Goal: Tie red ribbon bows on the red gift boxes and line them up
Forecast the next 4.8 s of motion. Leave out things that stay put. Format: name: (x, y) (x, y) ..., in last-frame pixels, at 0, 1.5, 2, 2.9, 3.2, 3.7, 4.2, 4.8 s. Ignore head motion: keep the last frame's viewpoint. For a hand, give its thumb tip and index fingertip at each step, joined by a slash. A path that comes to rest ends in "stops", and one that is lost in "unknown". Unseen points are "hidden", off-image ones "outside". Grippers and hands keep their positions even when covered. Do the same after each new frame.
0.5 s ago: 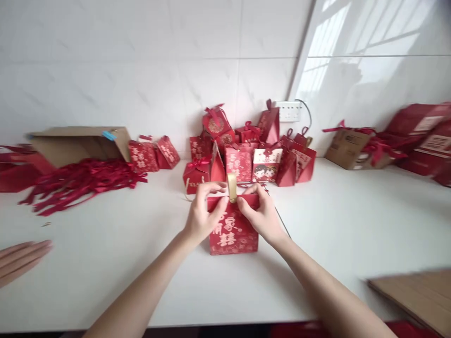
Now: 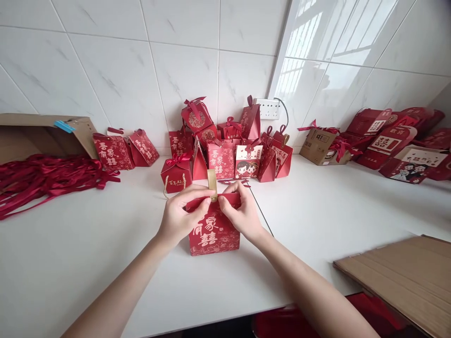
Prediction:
red floral gift box with gold loop handle: (214, 225) (239, 183) (221, 198) (215, 201) (196, 192) (200, 193) (211, 211) (105, 170)
left hand: (209, 198)/(215, 195) (211, 204)/(202, 174) (213, 224)/(203, 179) (230, 226)/(212, 199) (197, 205)/(191, 184) (194, 213)/(184, 185) (202, 228)/(203, 205) (121, 190)/(100, 187)
right hand: (220, 197)/(228, 200) (277, 169)/(268, 173) (249, 175)/(239, 173) unknown

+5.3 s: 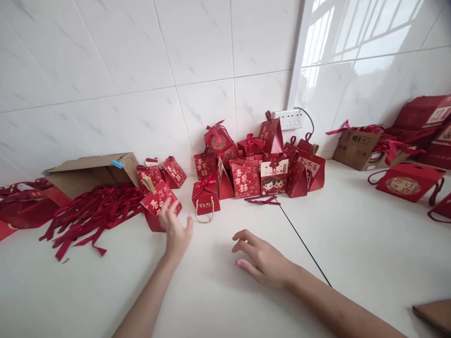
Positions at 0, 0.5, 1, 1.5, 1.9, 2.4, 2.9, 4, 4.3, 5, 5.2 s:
red gift box with gold emblem and rope handles: (206, 196) (208, 200) (241, 244) (244, 251) (239, 265) stops
red satin ribbon: (206, 184) (204, 185) (236, 225) (235, 231) (240, 234) (240, 235) (238, 237) (238, 243) (239, 245) (238, 244) (240, 240)
left hand: (188, 213)/(174, 198) (210, 200)/(185, 186) (230, 252)/(222, 207) (199, 221)/(201, 206) (231, 230)/(232, 228) (232, 232)/(232, 237) (229, 230)/(225, 235) (228, 239)/(224, 237) (229, 243)/(222, 243) (224, 246)/(211, 251) (223, 258)/(215, 259)
right hand: (237, 261)/(233, 255) (243, 243)/(238, 243) (266, 207)/(260, 222) (250, 223)/(259, 233) (250, 225)/(257, 233) (251, 224)/(253, 227) (249, 229)/(253, 230) (252, 234)/(256, 231) (254, 236)/(260, 233) (257, 246)/(259, 233) (259, 252)/(270, 250)

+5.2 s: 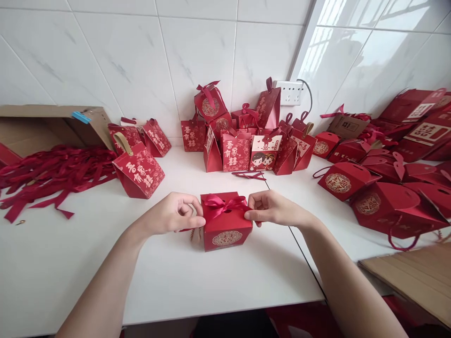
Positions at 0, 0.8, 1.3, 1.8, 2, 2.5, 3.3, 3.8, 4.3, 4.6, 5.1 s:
red gift box with gold emblem and rope handles: (225, 223) (225, 223) (225, 223) (224, 235) (229, 275) (232, 333) (217, 285) stops
red satin ribbon: (225, 206) (220, 202) (217, 194) (225, 189) (231, 166) (226, 224) (219, 230) (217, 236) (219, 239) (217, 243) (218, 247)
left hand: (205, 223)/(197, 224) (199, 184)/(196, 190) (192, 174)/(190, 181) (138, 144)/(140, 151) (218, 117)/(210, 134) (130, 139)/(117, 150) (207, 229)/(192, 234) (200, 221)/(187, 237) (197, 239)/(182, 246) (193, 243)/(177, 250) (201, 247)/(184, 258)
right hand: (242, 218)/(253, 217) (236, 185)/(245, 191) (236, 166)/(239, 173) (311, 125)/(302, 136) (253, 86)/(246, 105) (329, 114)/(315, 125) (229, 239)/(248, 239) (241, 222)/(253, 254) (245, 247)/(258, 248) (247, 250)/(255, 255) (243, 264)/(252, 258)

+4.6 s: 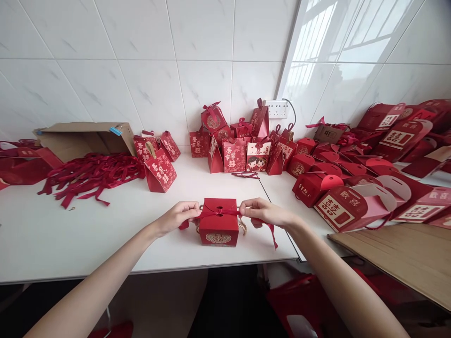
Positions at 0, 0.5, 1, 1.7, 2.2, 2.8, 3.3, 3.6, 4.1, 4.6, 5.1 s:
red satin ribbon: (219, 212) (220, 215) (222, 219) (223, 216) (232, 218) (216, 213) (214, 211) (217, 213) (212, 210) (214, 209) (219, 210)
left hand: (203, 212)/(192, 219) (208, 214)/(197, 224) (207, 220)/(192, 226) (213, 211)/(209, 213) (230, 214)/(226, 219) (208, 220)/(206, 217) (204, 211)/(205, 218) (215, 206)/(219, 212) (210, 199)/(211, 202) (210, 214)/(215, 208) (218, 208)/(216, 211)
right hand: (239, 213)/(246, 220) (237, 222)/(244, 222) (241, 227)/(248, 229) (235, 200)/(243, 218) (246, 224)/(253, 225) (222, 215)/(220, 218) (219, 212)/(213, 212) (219, 210)/(215, 211) (214, 213)/(220, 209) (218, 209)/(226, 211) (223, 209)/(227, 212)

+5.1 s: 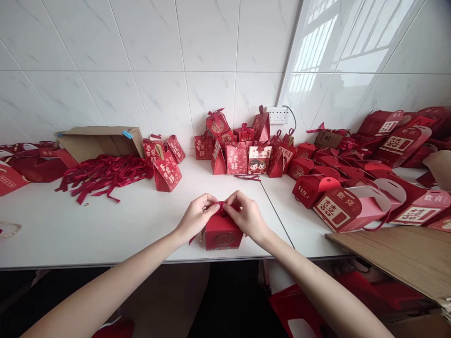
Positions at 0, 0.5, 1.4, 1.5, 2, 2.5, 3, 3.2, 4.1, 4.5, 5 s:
red satin ribbon: (221, 206) (223, 206) (228, 187) (229, 186) (229, 186) (230, 185) (230, 185) (230, 187) (228, 186) (229, 187) (228, 189)
left hand: (221, 204)/(218, 207) (225, 208)/(218, 208) (227, 182)/(224, 187) (227, 182)/(223, 188) (226, 182)/(223, 188) (222, 181)/(218, 186) (221, 183)/(218, 188) (222, 184)/(219, 188) (224, 187)/(220, 191) (222, 187)/(218, 193) (220, 189)/(212, 194)
right hand: (225, 205)/(228, 208) (226, 204)/(230, 208) (235, 185)/(231, 187) (236, 186)/(230, 188) (233, 188)/(231, 190) (242, 182)/(239, 185) (243, 186)/(240, 190) (242, 186)/(239, 188) (234, 186)/(236, 188) (236, 187)/(237, 188) (240, 191)/(243, 191)

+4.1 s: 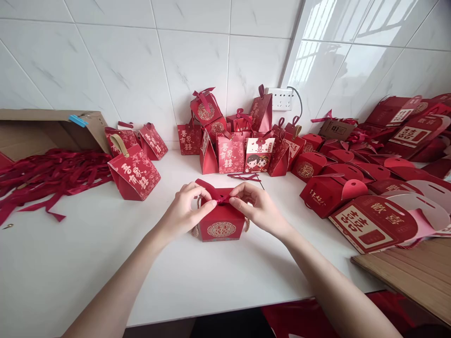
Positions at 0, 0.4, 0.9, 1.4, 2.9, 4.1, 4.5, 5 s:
red gift box with gold emblem and rope handles: (221, 218) (221, 218) (221, 218) (220, 238) (234, 245) (235, 246) (235, 246) (234, 243)
red satin ribbon: (221, 198) (221, 200) (221, 204) (226, 219) (236, 224) (243, 224) (243, 223) (242, 219)
left hand: (214, 201)/(209, 206) (212, 200)/(207, 209) (209, 204)/(198, 212) (209, 213)/(201, 219) (221, 222)/(226, 224) (222, 221)/(242, 229) (222, 221)/(243, 229) (222, 225)/(242, 225)
right hand: (230, 200)/(232, 201) (232, 200)/(233, 200) (238, 206)/(242, 205) (253, 222)/(251, 216) (231, 193)/(240, 208) (241, 199)/(248, 218) (252, 202)/(259, 205) (240, 201)/(251, 205)

